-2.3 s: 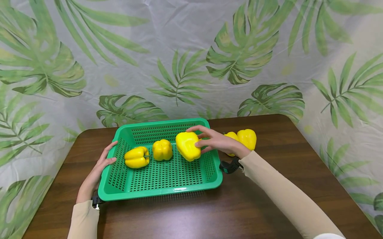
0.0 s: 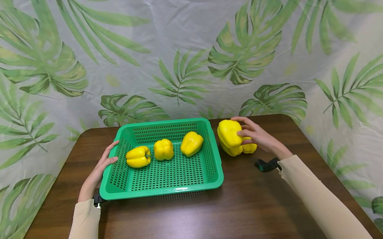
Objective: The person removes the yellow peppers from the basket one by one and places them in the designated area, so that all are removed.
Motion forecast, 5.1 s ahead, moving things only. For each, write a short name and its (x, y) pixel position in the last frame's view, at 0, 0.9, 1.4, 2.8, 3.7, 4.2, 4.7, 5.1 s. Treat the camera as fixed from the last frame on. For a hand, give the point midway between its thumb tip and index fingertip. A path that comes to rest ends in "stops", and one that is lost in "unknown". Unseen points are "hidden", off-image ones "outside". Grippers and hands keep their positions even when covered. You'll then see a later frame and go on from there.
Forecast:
yellow bell pepper: (230, 134) (247, 135) (256, 136) (271, 137) (268, 142) stops
right hand: (236, 125) (253, 127) (261, 127) (277, 130) (273, 134) (275, 134) (281, 131) (282, 128)

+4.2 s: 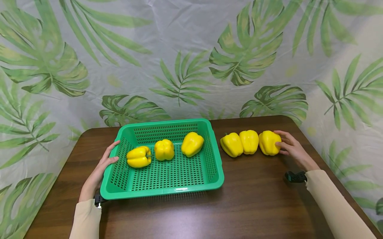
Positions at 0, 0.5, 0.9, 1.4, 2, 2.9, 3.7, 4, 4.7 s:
right hand: (276, 135) (282, 132) (283, 129) (267, 129) (246, 129) (219, 130) (196, 133) (195, 134) (193, 136)

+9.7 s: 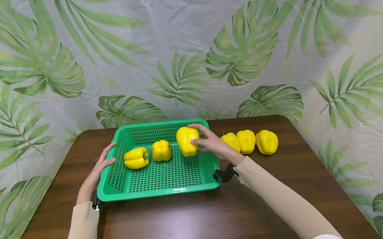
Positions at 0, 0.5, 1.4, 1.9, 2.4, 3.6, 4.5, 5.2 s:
yellow bell pepper: (188, 141) (192, 139) (204, 137) (213, 137) (221, 137) (231, 143) (235, 155) (238, 165)
right hand: (192, 133) (197, 130) (209, 128) (219, 129) (227, 130) (237, 135) (240, 147) (244, 159)

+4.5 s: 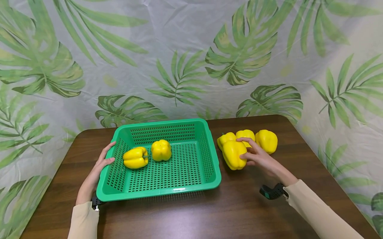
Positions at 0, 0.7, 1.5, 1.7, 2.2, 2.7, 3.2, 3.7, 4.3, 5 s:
yellow bell pepper: (235, 155) (238, 165) (239, 168) stops
right hand: (240, 147) (243, 158) (245, 161) (246, 161) (245, 160) (248, 152) (242, 144) (229, 139) (209, 136) (187, 138)

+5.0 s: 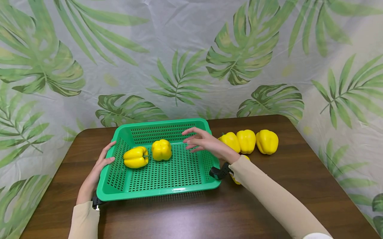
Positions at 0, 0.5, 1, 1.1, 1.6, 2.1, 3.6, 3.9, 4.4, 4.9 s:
yellow bell pepper: (162, 150) (162, 150) (162, 150) (162, 150) (162, 150) (161, 151) (164, 159) (165, 159) (166, 154) (171, 152)
right hand: (188, 138) (177, 140) (170, 141) (170, 141) (167, 143) (166, 145) (164, 152) (164, 151) (167, 147) (172, 145)

